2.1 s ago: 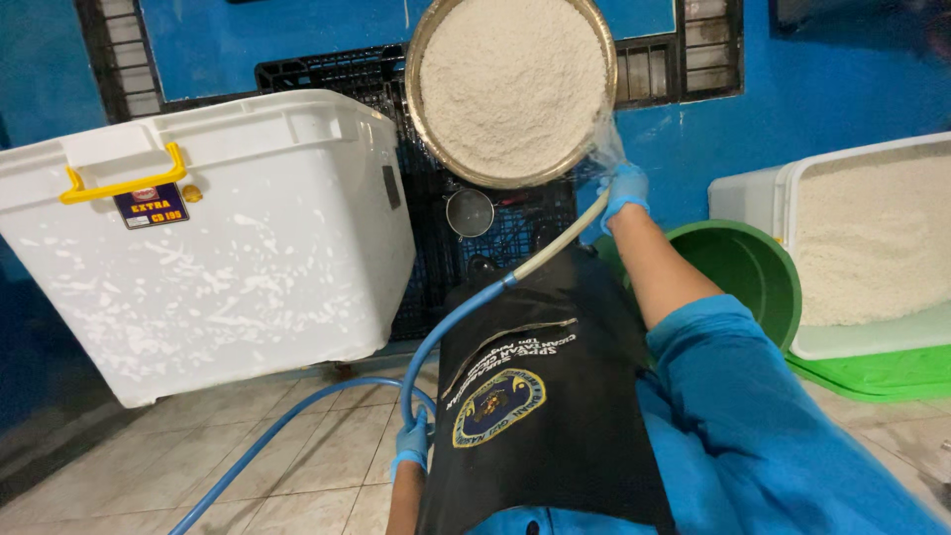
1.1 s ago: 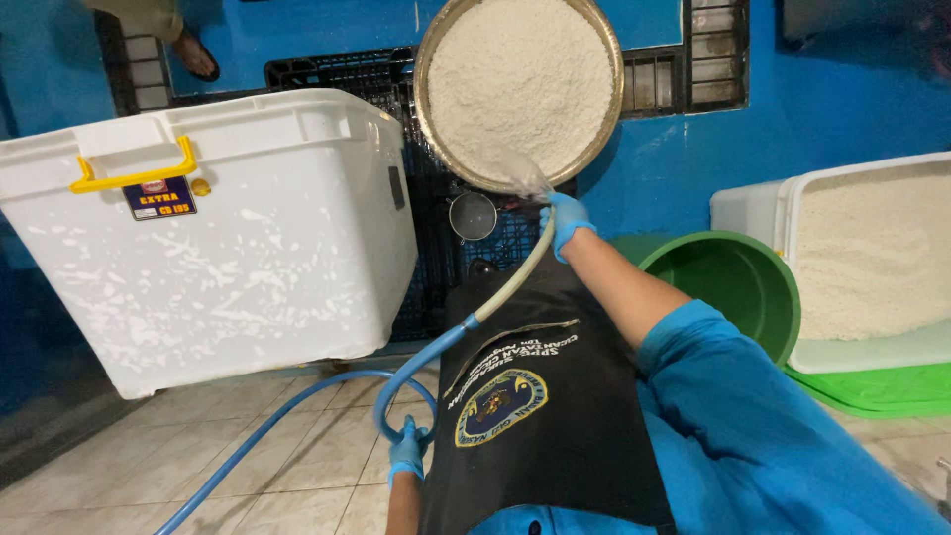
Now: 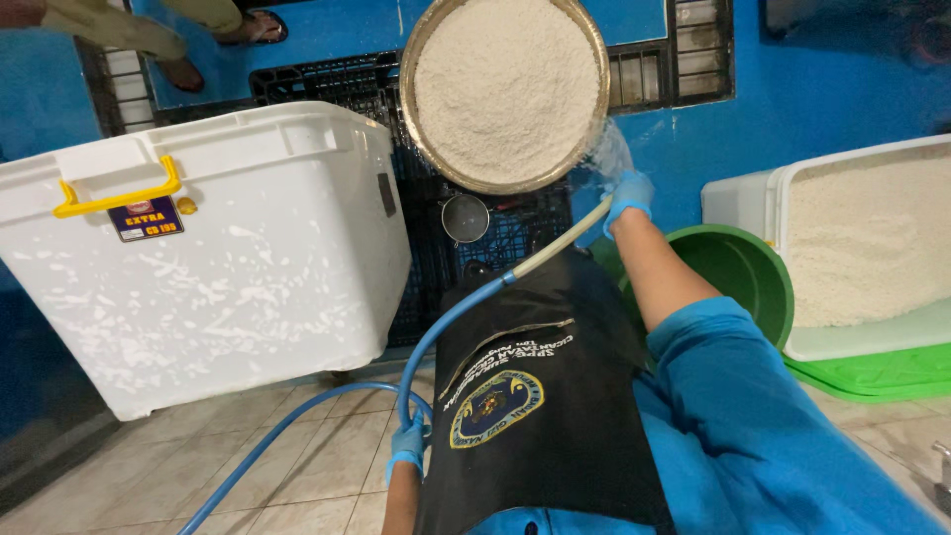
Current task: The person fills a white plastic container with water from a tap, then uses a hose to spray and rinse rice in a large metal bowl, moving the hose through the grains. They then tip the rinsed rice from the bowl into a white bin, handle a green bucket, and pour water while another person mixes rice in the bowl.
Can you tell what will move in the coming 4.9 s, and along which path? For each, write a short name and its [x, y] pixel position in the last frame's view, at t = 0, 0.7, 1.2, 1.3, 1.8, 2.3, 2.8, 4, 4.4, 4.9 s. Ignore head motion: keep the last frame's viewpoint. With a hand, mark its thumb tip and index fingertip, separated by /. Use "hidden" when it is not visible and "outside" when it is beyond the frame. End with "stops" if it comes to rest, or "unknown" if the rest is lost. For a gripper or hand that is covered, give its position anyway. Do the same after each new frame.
blue hose with beige end: [446, 317] [440, 320] [426, 339] [423, 344] [416, 359] [418, 352] [428, 333] [442, 312] [434, 320] [423, 337]
right hand: [624, 164]/[618, 161] [603, 164]/[595, 162] [575, 178]/[565, 181] [563, 179]/[557, 184] [528, 177]/[526, 190] [541, 168]/[537, 174] [580, 170]/[574, 175] [619, 141]/[615, 139] [595, 135]/[587, 131] [558, 144]/[552, 137]

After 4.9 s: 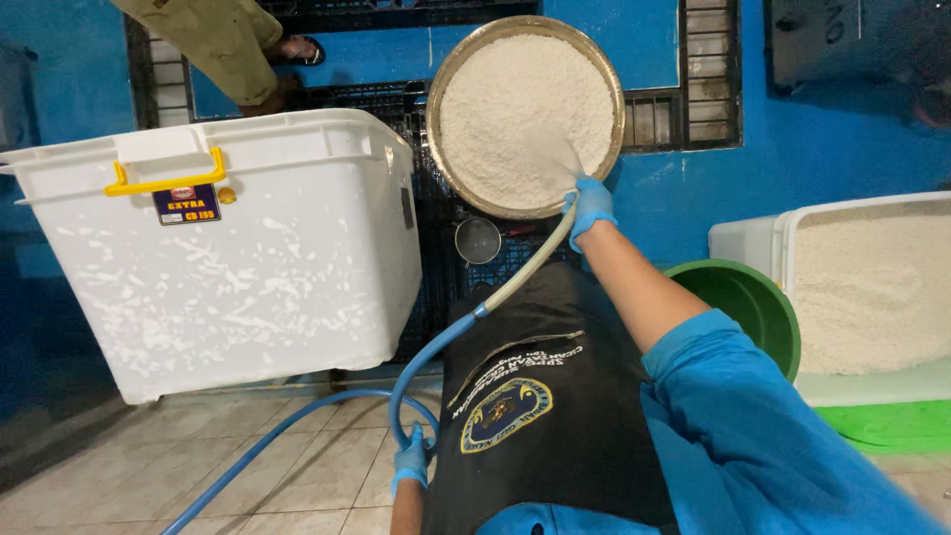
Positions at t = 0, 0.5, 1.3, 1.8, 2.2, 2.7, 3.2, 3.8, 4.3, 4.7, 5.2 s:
blue hose with beige end: [432, 348] [423, 363] [432, 356] [441, 341] [448, 332] [453, 322] [445, 329] [434, 331] [432, 343] [445, 355] [462, 315]
left hand: [420, 410]/[428, 418] [417, 416]/[427, 425] [422, 409]/[432, 423] [425, 407]/[431, 420] [427, 405]/[429, 413] [433, 401]/[438, 414] [431, 404]/[436, 417] [425, 405]/[430, 417] [428, 408]/[434, 418] [443, 398]/[440, 396] [462, 355]/[454, 346]
right hand: [577, 172]/[572, 165] [548, 183]/[542, 179] [570, 169]/[563, 158] [597, 170]/[592, 166] [621, 177]/[616, 174] [636, 170]/[634, 161] [613, 153]/[611, 145] [584, 147]/[582, 136] [561, 148]/[558, 140] [522, 148]/[521, 137] [509, 111]/[504, 110]

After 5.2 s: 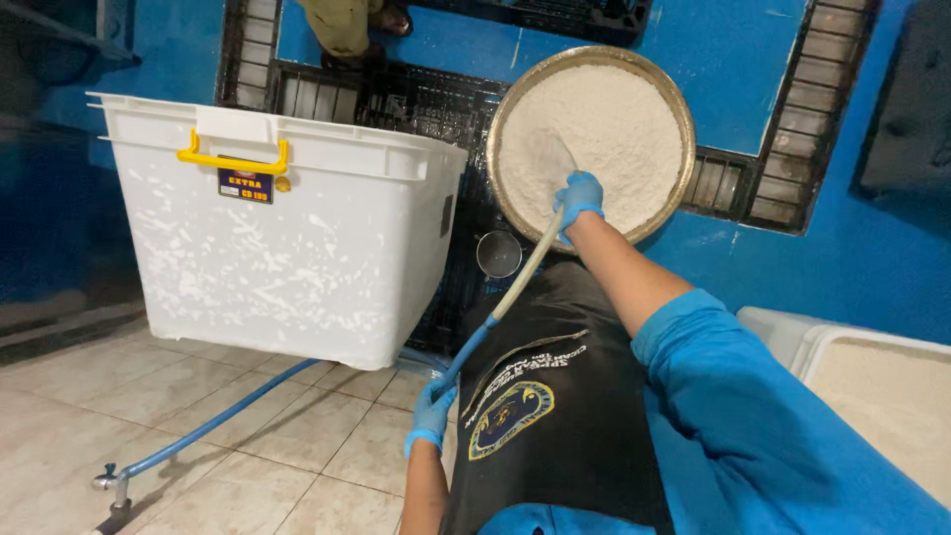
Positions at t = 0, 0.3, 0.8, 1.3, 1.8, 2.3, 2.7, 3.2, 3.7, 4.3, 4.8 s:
blue hose with beige end: [468, 346] [489, 318] [502, 293] [525, 312] [541, 291] [536, 302] [538, 295] [533, 298] [521, 346] [509, 308] [180, 421]
white plastic container with yellow handles: [278, 230] [278, 230] [290, 220] [303, 207] [301, 209] [287, 215] [300, 209] [307, 205] [292, 244] [308, 297] [307, 299]
left hand: [457, 380]/[453, 368] [443, 335]/[447, 329] [379, 140]/[319, 147] [373, 130]/[301, 153] [362, 164]/[294, 169] [387, 210]/[311, 207] [410, 225]/[335, 216] [406, 227]/[333, 218] [363, 329]/[309, 304] [352, 355]/[311, 353] [353, 352]/[310, 349]
right hand: [572, 166]/[568, 162] [604, 145]/[599, 139] [652, 147]/[651, 138] [687, 198]/[684, 191] [727, 170]/[723, 165] [708, 142]/[703, 148] [699, 116]/[693, 124] [664, 114]/[656, 111] [499, 180]/[485, 172] [423, 235]/[402, 224] [439, 314]/[419, 305]

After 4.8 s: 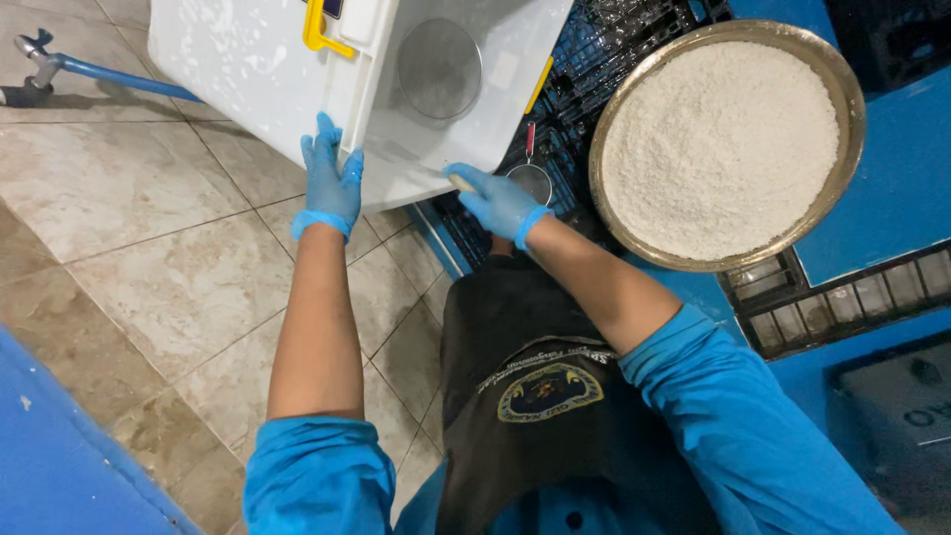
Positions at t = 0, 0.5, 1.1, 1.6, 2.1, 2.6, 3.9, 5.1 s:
blue hose with beige end: [134, 82] [127, 78] [454, 232] [385, 339] [353, 347] [409, 315] [451, 278] [110, 97]
white plastic container with yellow handles: [357, 77] [348, 77] [264, 99] [92, 201] [92, 201] [226, 153] [346, 146] [354, 117]
left hand: [359, 158]/[320, 117] [361, 160]/[323, 117] [301, 158]/[316, 147] [346, 229]/[342, 220] [297, 197]/[306, 196] [368, 182]/[350, 136] [399, 292]/[384, 278] [384, 282]/[371, 272]
right hand: [465, 199]/[454, 172] [461, 204]/[453, 178] [372, 240]/[364, 200] [364, 187]/[368, 156] [340, 235]/[346, 203] [416, 218]/[422, 181] [508, 171]/[524, 144] [448, 214]/[444, 198]

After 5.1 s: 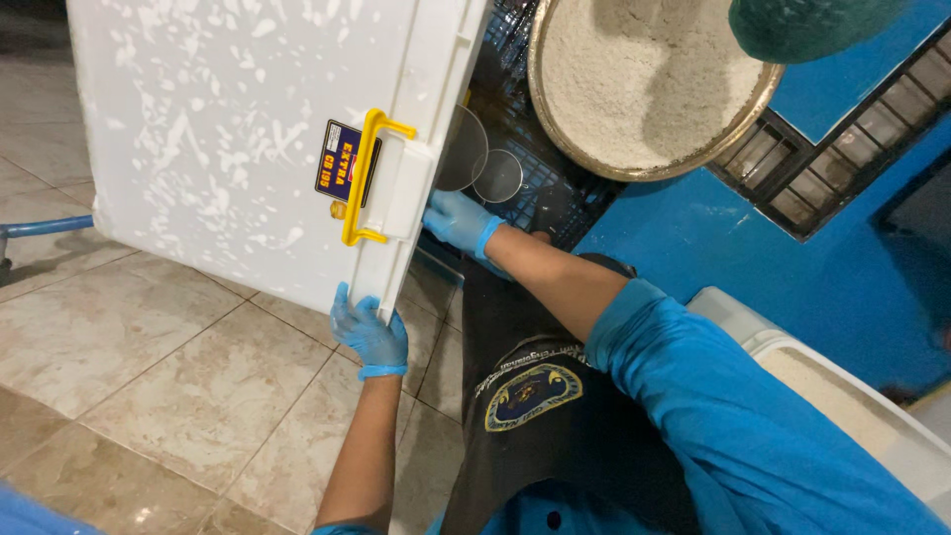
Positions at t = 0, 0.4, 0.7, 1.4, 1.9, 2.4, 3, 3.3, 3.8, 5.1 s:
blue hose with beige end: [45, 226] [453, 231] [458, 235] [460, 279] [460, 299] [416, 270] [353, 266] [342, 291] [358, 318] [368, 275]
white plastic container with yellow handles: [282, 149] [272, 161] [272, 172] [282, 103] [238, 43] [289, 111] [233, 130] [221, 104] [192, 84] [376, 90]
left hand: [389, 307]/[371, 300] [382, 306]/[364, 298] [382, 308]/[362, 296] [338, 199]/[301, 188] [372, 266]/[331, 266] [397, 287]/[389, 283] [340, 283]/[302, 267] [272, 260]/[201, 232] [216, 233]/[169, 215] [372, 244]/[330, 238]
right hand: [418, 210]/[409, 198] [410, 265]/[397, 251] [404, 273]/[386, 249] [396, 227]/[381, 198] [365, 193]/[361, 181] [377, 194]/[374, 209] [369, 203]/[368, 217] [378, 164]/[371, 170] [360, 117]/[377, 115] [433, 91]/[452, 92]

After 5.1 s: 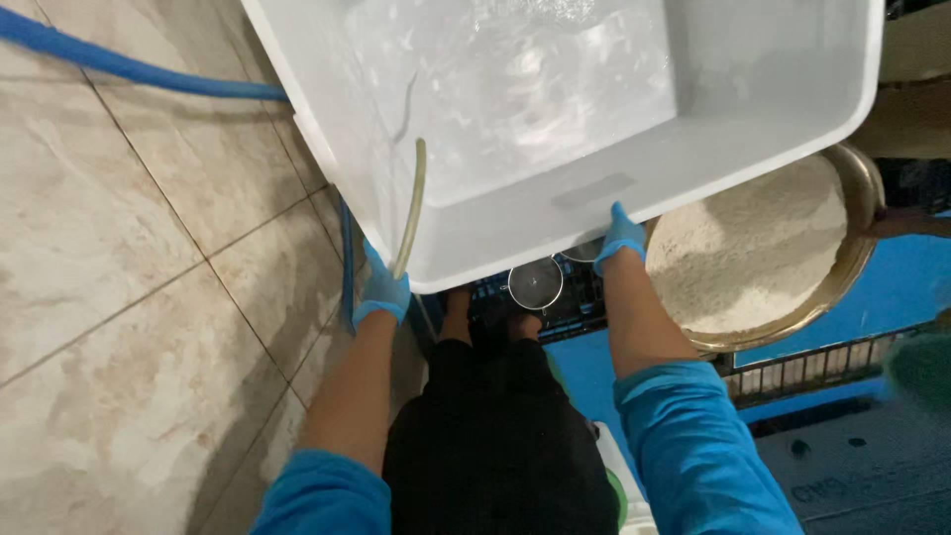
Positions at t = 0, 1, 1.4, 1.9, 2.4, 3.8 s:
blue hose with beige end: [351, 275] [371, 313] [366, 329] [393, 317] [417, 293] [448, 222]
white plastic container with yellow handles: [542, 119] [522, 108] [496, 104] [446, 145] [446, 145] [463, 179]
left hand: [405, 266]/[358, 227] [401, 282]/[367, 248] [417, 295]/[376, 259] [451, 315]/[442, 283] [492, 268]/[490, 270] [564, 325]/[570, 323]
right hand: [615, 187]/[616, 192] [590, 220]/[585, 220] [526, 274]/[527, 284] [513, 222]/[498, 229] [540, 204]/[531, 200] [499, 266]/[500, 232]

